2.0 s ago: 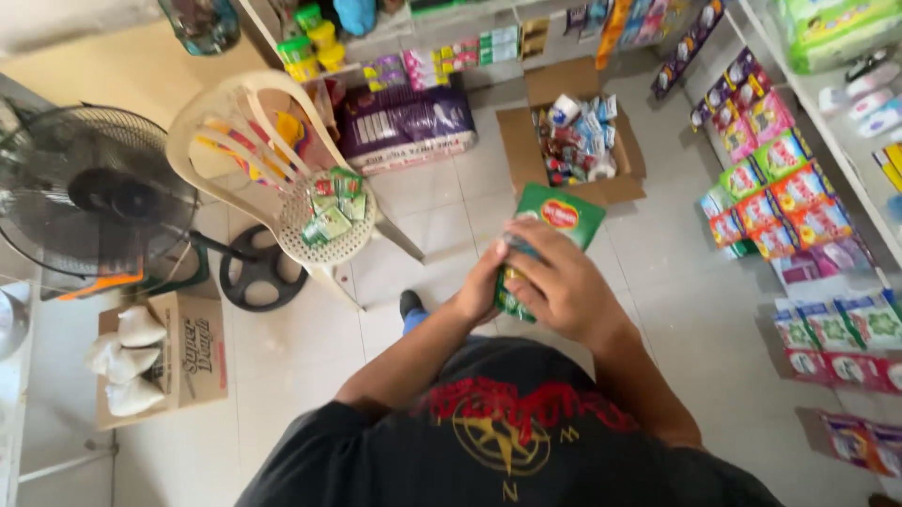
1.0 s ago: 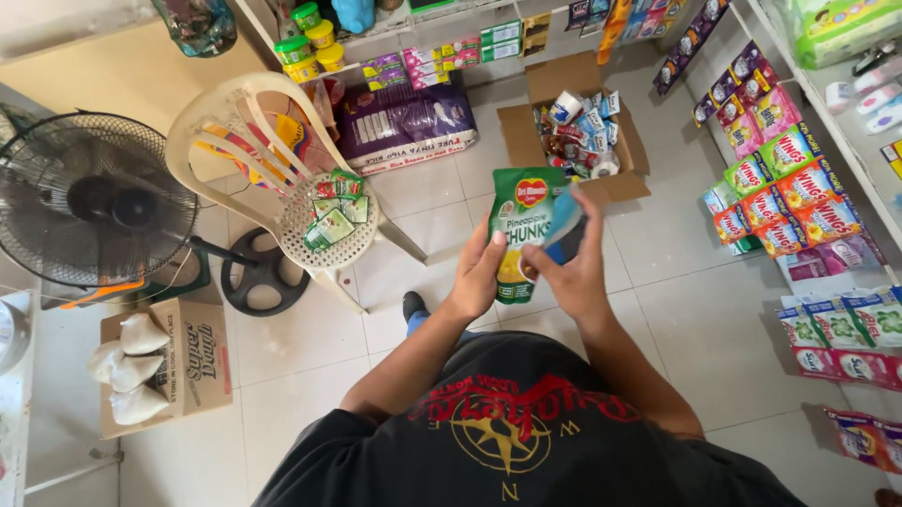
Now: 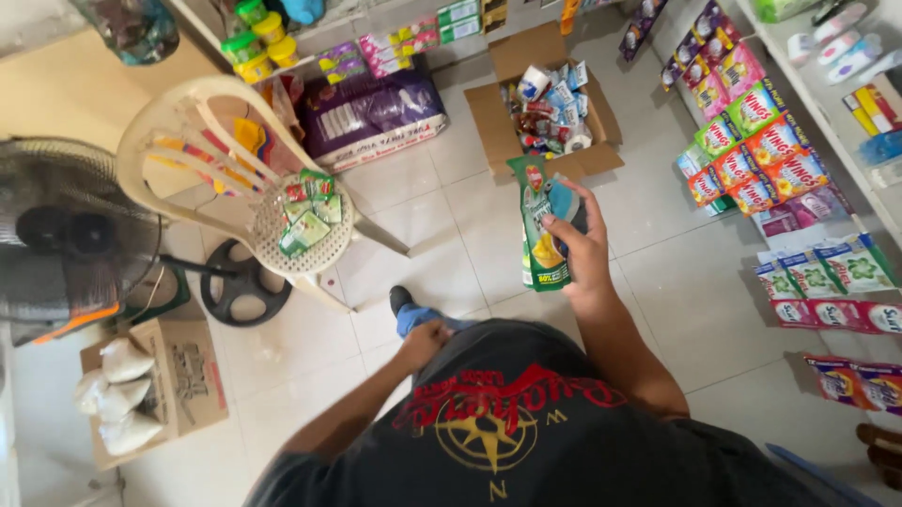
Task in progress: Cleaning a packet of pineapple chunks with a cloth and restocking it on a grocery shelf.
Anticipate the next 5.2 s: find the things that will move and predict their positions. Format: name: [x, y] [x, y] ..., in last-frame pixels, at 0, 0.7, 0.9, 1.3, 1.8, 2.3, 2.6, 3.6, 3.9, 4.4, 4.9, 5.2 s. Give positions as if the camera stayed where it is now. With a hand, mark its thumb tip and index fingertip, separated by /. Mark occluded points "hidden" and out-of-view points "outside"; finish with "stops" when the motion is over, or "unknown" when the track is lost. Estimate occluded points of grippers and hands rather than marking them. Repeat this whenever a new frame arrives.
green Del Monte pineapple chunks pouch: [541, 225] [527, 204] [529, 190] [528, 215] [526, 216] [544, 237] [525, 223] [553, 255] [542, 238] [544, 242] [539, 239] [522, 219]
blue and grey cloth: [567, 211] [560, 208] [544, 214] [538, 192] [513, 223] [521, 226] [518, 231] [537, 230] [523, 244] [524, 238] [525, 231] [519, 248]
left hand: [450, 331]/[444, 336] [493, 217]/[532, 216] [487, 178]/[537, 199] [479, 202]/[530, 210] [473, 204]/[525, 208] [490, 230]/[531, 223] [469, 206]/[527, 216] [491, 232]/[547, 244] [482, 224]/[537, 235] [482, 232]/[532, 222] [479, 230]/[530, 215] [469, 221]/[511, 202]
right hand: [542, 221]/[565, 183] [521, 219]/[553, 183] [511, 227]/[527, 186] [527, 225]/[521, 192] [503, 235]/[496, 217] [511, 236]/[503, 225] [508, 245]/[502, 237] [533, 239]/[529, 231] [522, 248]/[517, 242] [520, 248]/[515, 240] [524, 240]/[517, 234] [514, 254]/[506, 249]

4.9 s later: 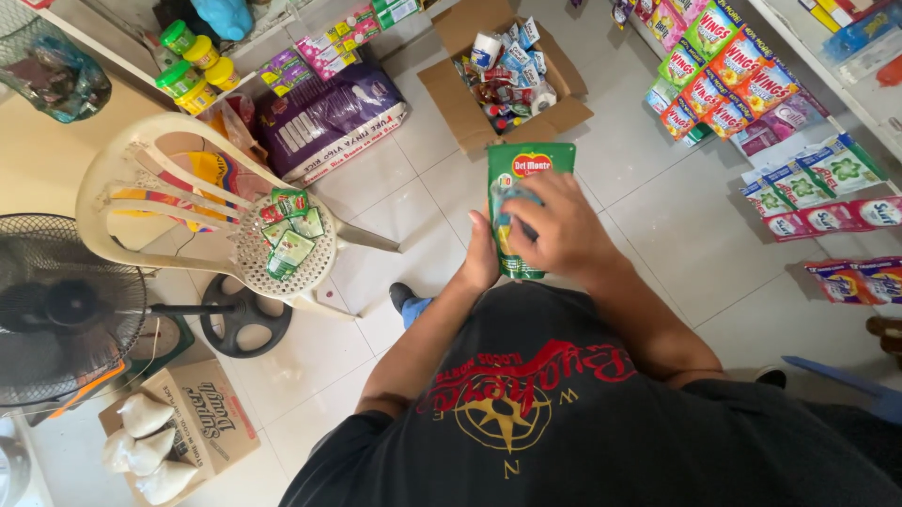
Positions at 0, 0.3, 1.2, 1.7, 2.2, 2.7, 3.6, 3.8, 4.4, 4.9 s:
green Del Monte pineapple chunks pouch: [528, 208] [506, 192] [495, 190] [510, 196] [522, 206] [490, 187] [486, 170] [488, 162] [470, 192] [476, 191]
blue and grey cloth: [513, 206] [511, 225] [510, 226] [505, 219] [506, 211] [509, 220] [529, 192] [530, 189] [482, 199] [496, 191]
left hand: [465, 214]/[513, 186] [453, 206]/[491, 176] [437, 191]/[503, 196] [460, 201]/[510, 197] [467, 204]/[523, 221] [438, 198]/[482, 179] [484, 180]/[475, 176] [494, 184]/[458, 164] [443, 184]/[483, 183] [429, 178]/[490, 176]
right hand: [513, 215]/[505, 210] [506, 232]/[497, 229] [506, 230]/[496, 231] [505, 230]/[492, 225] [503, 225]/[496, 215] [503, 230]/[491, 221] [492, 201]/[503, 174] [494, 194]/[508, 168] [497, 209]/[486, 176] [507, 203]/[492, 185]

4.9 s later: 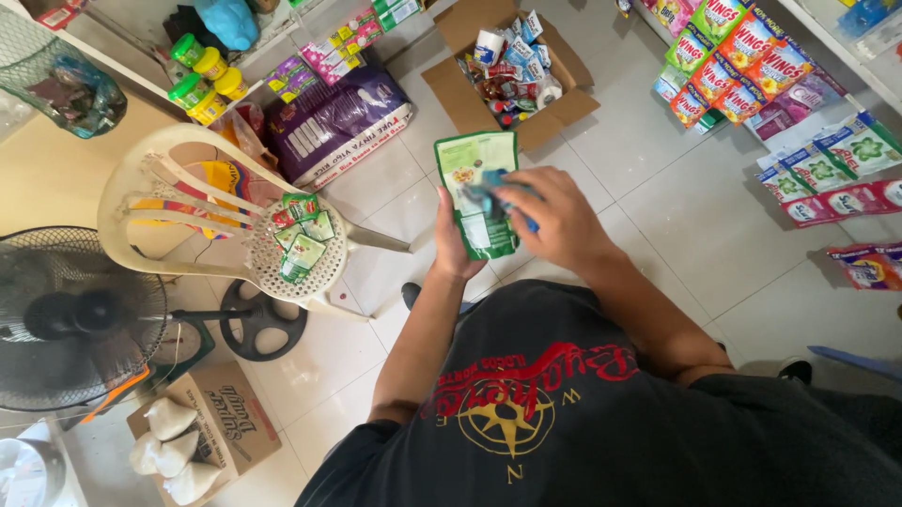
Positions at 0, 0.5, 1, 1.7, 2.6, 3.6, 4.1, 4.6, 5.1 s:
green Del Monte pineapple chunks pouch: [479, 194] [477, 192] [482, 194] [510, 211] [516, 213] [503, 236] [513, 262] [498, 212] [479, 165]
blue and grey cloth: [498, 194] [498, 195] [535, 183] [528, 180] [533, 173] [575, 222] [572, 221] [583, 158] [479, 199]
left hand: [432, 183]/[493, 179] [429, 178]/[493, 173] [432, 186]/[496, 172] [466, 195]/[526, 203] [479, 191]/[533, 202] [485, 221]/[511, 236] [516, 240]/[539, 256] [450, 193]/[517, 202] [426, 159]/[490, 154]
right hand: [509, 206]/[494, 188] [507, 207]/[505, 185] [523, 183]/[535, 167] [511, 188]/[514, 150] [523, 175]/[512, 147] [564, 233]/[551, 211] [551, 237]/[539, 218] [557, 158]/[561, 138] [486, 230]/[462, 212]

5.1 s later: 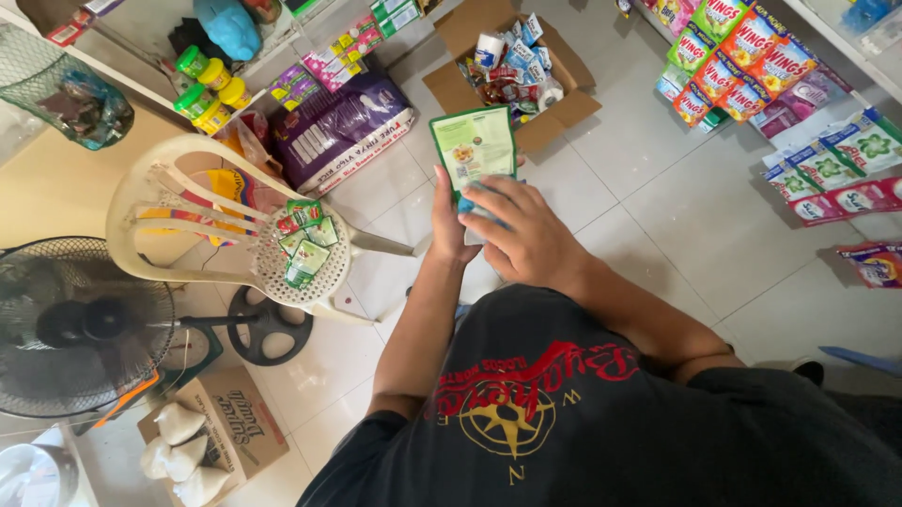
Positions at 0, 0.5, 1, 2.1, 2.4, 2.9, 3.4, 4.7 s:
green Del Monte pineapple chunks pouch: [476, 166] [481, 178] [499, 171] [467, 106] [466, 103] [468, 92] [466, 90] [308, 168]
blue and grey cloth: [475, 200] [479, 216] [490, 196] [507, 144] [505, 139] [513, 135] [509, 134] [369, 185]
left hand: [423, 161]/[487, 155] [432, 165]/[491, 163] [447, 158]/[501, 159] [432, 102]/[494, 69] [433, 100]/[490, 64] [437, 84]/[496, 62] [434, 84]/[498, 59] [345, 197]/[280, 155]
right hand: [483, 231]/[458, 213] [484, 238]/[466, 219] [488, 216]/[468, 208] [503, 175]/[489, 157] [508, 166]/[495, 144] [501, 175]/[486, 154] [519, 161]/[503, 141] [339, 200]/[341, 181]

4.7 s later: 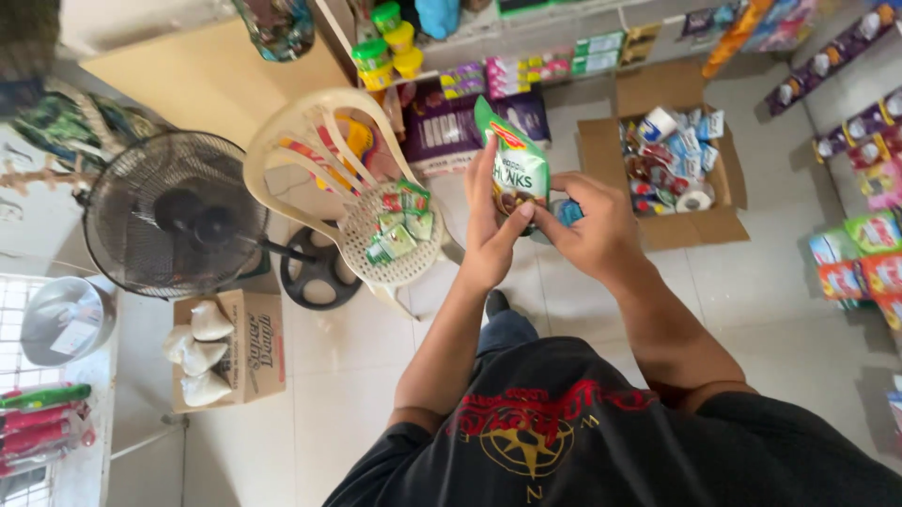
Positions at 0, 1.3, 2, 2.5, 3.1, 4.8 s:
green Del Monte pineapple chunks pouch: [514, 166] outside outside outside outside outside
blue and grey cloth: [565, 210] outside outside outside outside outside
left hand: [531, 208]/[493, 141] outside outside outside outside outside
right hand: [528, 209]/[539, 193] outside outside outside outside outside

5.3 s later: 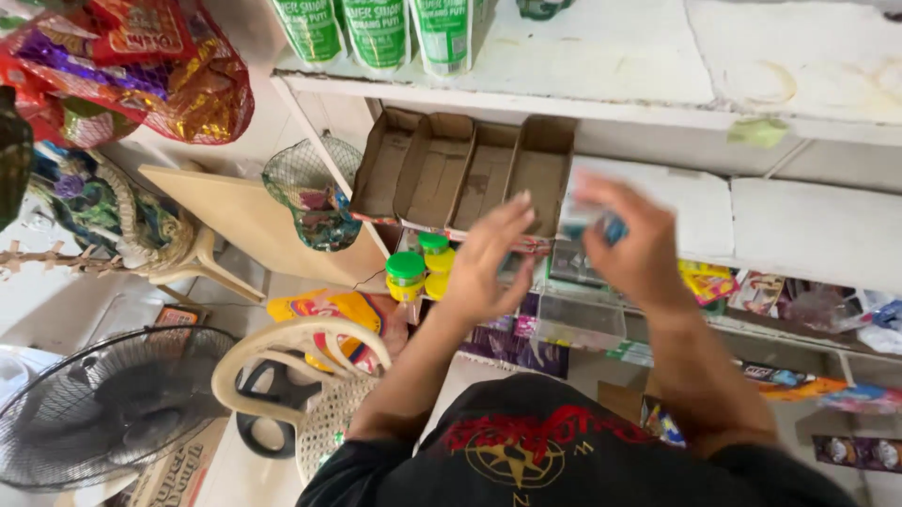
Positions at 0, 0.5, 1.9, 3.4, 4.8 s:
blue and grey cloth: [603, 230] [527, 434] outside outside outside
green Del Monte pineapple chunks pouch: hidden [289, 484] [289, 484] [289, 484] outside
left hand: [531, 262]/[534, 215] [422, 447]/[419, 399] outside [311, 496]/[302, 450] outside
right hand: [592, 225]/[574, 195] [511, 430]/[506, 412] outside outside/[308, 499] outside

